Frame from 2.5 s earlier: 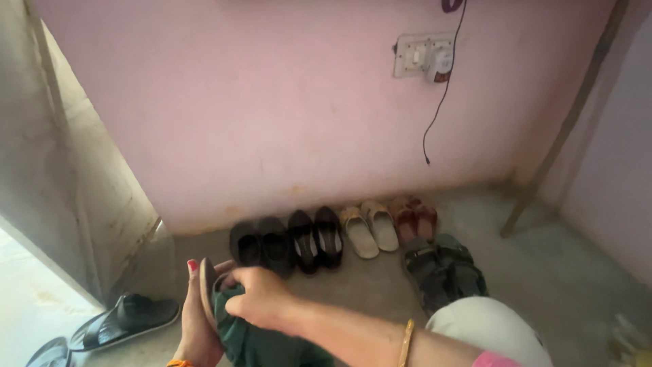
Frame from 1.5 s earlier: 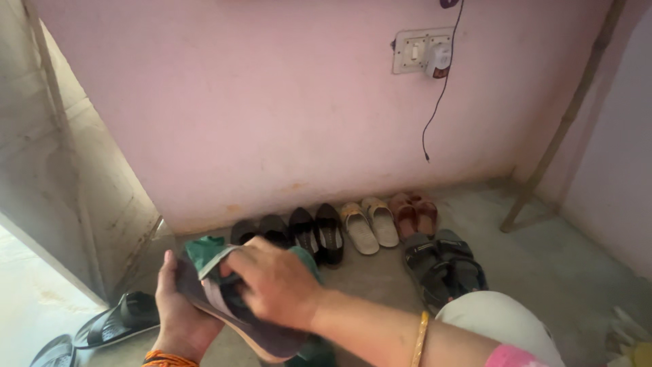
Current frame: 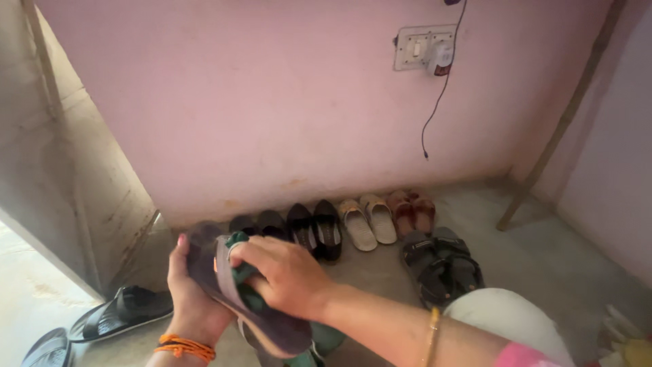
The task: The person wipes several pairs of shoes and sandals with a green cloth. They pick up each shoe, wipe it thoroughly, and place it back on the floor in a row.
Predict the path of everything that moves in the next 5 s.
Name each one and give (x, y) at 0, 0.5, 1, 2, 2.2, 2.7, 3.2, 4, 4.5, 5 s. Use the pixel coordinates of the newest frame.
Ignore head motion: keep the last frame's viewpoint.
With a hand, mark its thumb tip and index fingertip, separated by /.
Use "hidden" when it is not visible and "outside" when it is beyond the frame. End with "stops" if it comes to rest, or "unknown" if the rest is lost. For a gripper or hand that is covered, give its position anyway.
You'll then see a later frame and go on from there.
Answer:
green cloth: (316, 338) (294, 339) (298, 311) (294, 292) (288, 302) (277, 294) (290, 301) (281, 318) (203, 261) (285, 340)
brown flip-flop with mauve straps: (242, 296) (227, 264) (209, 270) (259, 288) (244, 289) (225, 288) (243, 295) (255, 322) (183, 259) (242, 314)
left hand: (179, 238)/(219, 233) (169, 222)/(193, 217) (158, 226)/(195, 219) (237, 235)/(256, 229) (218, 227)/(245, 221) (181, 215)/(209, 223) (206, 225)/(235, 225) (208, 227)/(227, 222) (154, 229)/(175, 231) (194, 233)/(223, 235)
right hand: (246, 279)/(237, 260) (253, 245)/(253, 228) (262, 262)/(250, 247) (270, 196)/(276, 185) (253, 213)/(258, 201) (247, 221)/(247, 216) (264, 226)/(267, 233) (222, 251)/(235, 235) (211, 317)/(191, 287) (224, 271)/(219, 257)

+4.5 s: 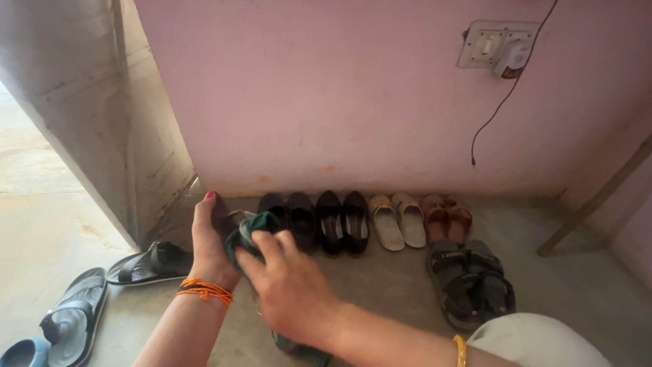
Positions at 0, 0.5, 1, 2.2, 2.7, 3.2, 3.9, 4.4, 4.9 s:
green cloth: (255, 232) (324, 323) (312, 323) (313, 335) (306, 331) (316, 311) (321, 326) (322, 311) (324, 302)
brown flip-flop with mauve straps: (230, 226) (280, 289) (277, 300) (283, 310) (260, 287) (278, 289) (288, 311) (290, 307) (290, 300)
left hand: (208, 193)/(226, 199) (244, 204)/(270, 209) (248, 199)/(271, 208) (252, 203)/(268, 226) (268, 209)/(269, 218) (271, 201)/(268, 208) (260, 210)/(287, 224) (277, 212)/(296, 220) (284, 216)/(302, 220)
right hand: (257, 288)/(241, 255) (272, 246)/(269, 231) (272, 249)/(269, 235) (272, 264)/(269, 252) (271, 275)/(271, 262) (279, 235)/(280, 225) (278, 247)/(281, 236) (290, 231)/(293, 220) (297, 218)/(301, 210)

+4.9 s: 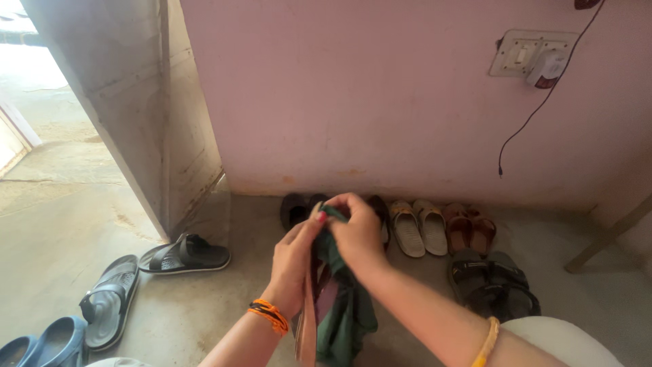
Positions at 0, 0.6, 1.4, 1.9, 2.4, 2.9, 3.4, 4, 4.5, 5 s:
green cloth: (345, 301) (345, 307) (329, 274) (317, 280) (301, 286) (330, 273) (336, 267) (336, 272) (344, 267) (329, 267)
brown flip-flop with mauve straps: (314, 296) (314, 294) (296, 269) (290, 273) (275, 275) (296, 267) (304, 265) (311, 270) (315, 269) (297, 270)
left hand: (313, 214)/(328, 219) (303, 206)/(321, 216) (292, 183)/(312, 189) (278, 180)/(302, 192) (265, 179)/(290, 191) (301, 200)/(306, 196) (301, 194)/(313, 196) (303, 195)/(315, 203) (312, 199)/(321, 206) (296, 192)/(311, 199)
right hand: (324, 216)/(328, 209) (317, 215)/(320, 206) (311, 180)/(314, 172) (296, 191)/(298, 182) (285, 212)/(288, 199) (314, 192)/(319, 185) (319, 182)/(321, 175) (318, 184)/(321, 174) (324, 182)/(328, 175) (314, 191)/(318, 183)

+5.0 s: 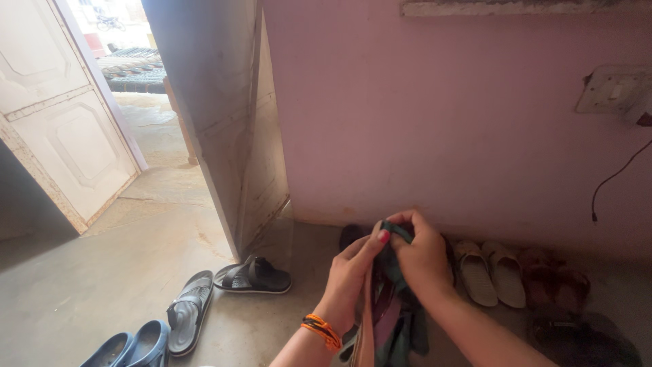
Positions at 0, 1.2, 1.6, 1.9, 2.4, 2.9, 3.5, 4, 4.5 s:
green cloth: (405, 311) (395, 320) (386, 324) (403, 317) (399, 325) (401, 361) (425, 310) (420, 347) (415, 301)
brown flip-flop with mauve straps: (375, 311) (374, 323) (366, 326) (374, 317) (373, 319) (368, 332) (349, 334) outside outside
left hand: (377, 233)/(388, 239) (367, 231)/(386, 242) (360, 227)/(379, 242) (374, 235)/(383, 238) (372, 234)/(387, 243) (365, 231)/(377, 243) (329, 268)/(349, 278) (331, 340)/(336, 344) outside/(421, 351)
right hand: (390, 231)/(394, 223) (385, 246)/(385, 232) (379, 255)/(378, 242) (389, 233)/(392, 227) (389, 236)/(392, 227) (379, 274)/(378, 261) (450, 218)/(456, 207) (419, 298)/(415, 285) (425, 249)/(427, 231)

